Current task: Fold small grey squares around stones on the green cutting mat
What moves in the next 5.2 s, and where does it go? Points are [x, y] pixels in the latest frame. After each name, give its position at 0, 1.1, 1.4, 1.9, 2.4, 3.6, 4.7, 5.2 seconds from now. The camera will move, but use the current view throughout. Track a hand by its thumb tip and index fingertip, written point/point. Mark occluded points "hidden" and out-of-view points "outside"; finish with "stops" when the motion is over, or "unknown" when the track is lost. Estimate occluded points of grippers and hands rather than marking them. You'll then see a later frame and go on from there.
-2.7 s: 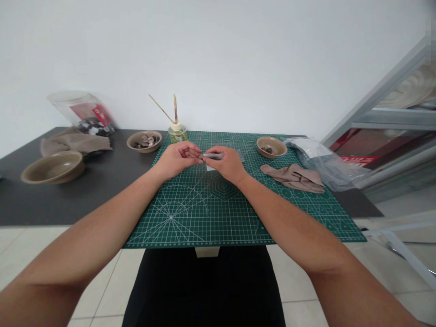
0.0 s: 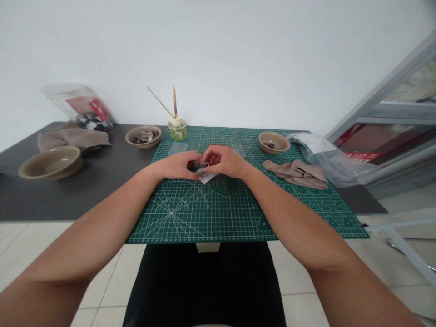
small grey square sheet: [206, 174] [204, 170] [204, 170] [205, 168] [202, 170] [202, 169] stops
left hand: [203, 179]/[199, 170] [205, 175]/[207, 166] [206, 174]/[206, 167] [209, 175]/[208, 167] [197, 176]/[208, 165] [205, 177]/[207, 168] stops
right hand: [203, 172]/[203, 164] [209, 174]/[209, 173] [205, 171]/[207, 173] [210, 169]/[210, 169] [212, 173]/[209, 168] [209, 172]/[207, 169] [208, 171]/[208, 169] [207, 176]/[206, 173]

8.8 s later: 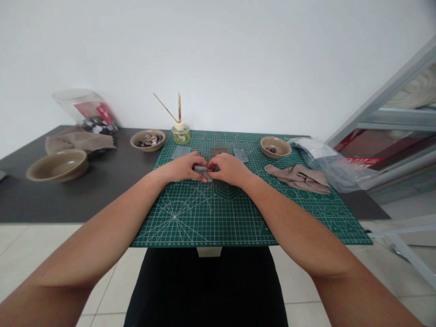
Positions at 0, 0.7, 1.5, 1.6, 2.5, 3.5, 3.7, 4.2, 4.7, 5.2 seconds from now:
small grey square sheet: [202, 171] [202, 174] [203, 170] [204, 167] [206, 164] [202, 156] [201, 154] stops
left hand: [207, 182]/[208, 171] [206, 175]/[206, 165] [202, 157]/[198, 156] [200, 152]/[196, 152] [197, 150]/[194, 150] [203, 159]/[197, 158] [203, 158]/[198, 156] stops
right hand: [208, 174]/[209, 171] [207, 171]/[207, 163] [205, 170]/[208, 167] [206, 166]/[208, 164] [207, 167]/[207, 165] [207, 161]/[193, 151] [206, 161]/[195, 148] [208, 160]/[197, 147] stops

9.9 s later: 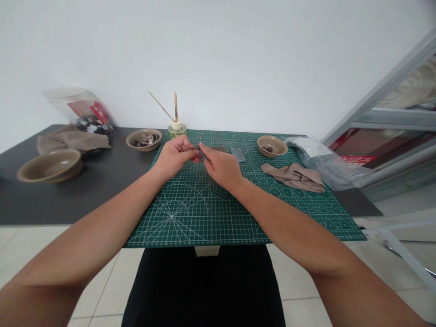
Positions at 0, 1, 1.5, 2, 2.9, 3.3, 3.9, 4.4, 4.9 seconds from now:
small grey square sheet: [203, 153] [211, 154] stops
small dark stone: [196, 148] [198, 151] [201, 156] stops
left hand: [201, 154]/[190, 151] [204, 157]/[202, 150] [205, 161]/[200, 155] [205, 164]/[199, 156] stops
right hand: [206, 159]/[198, 143] [207, 155]/[202, 150] [203, 158]/[205, 156] [202, 160]/[206, 157] [205, 157]/[205, 153] [202, 160]/[205, 152] [202, 160]/[206, 155] stops

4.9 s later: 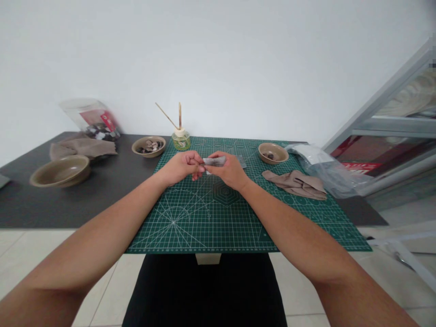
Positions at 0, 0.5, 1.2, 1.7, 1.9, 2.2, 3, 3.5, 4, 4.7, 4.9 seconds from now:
left hand: [206, 172]/[201, 165] [206, 171]/[200, 164] [206, 170]/[200, 164] [206, 172]/[201, 165] [206, 173]/[201, 166] [206, 173]/[201, 165] [206, 173]/[201, 165] [206, 172]/[202, 163] [204, 162]/[201, 161] [206, 170]/[203, 163] [205, 171]/[203, 165]

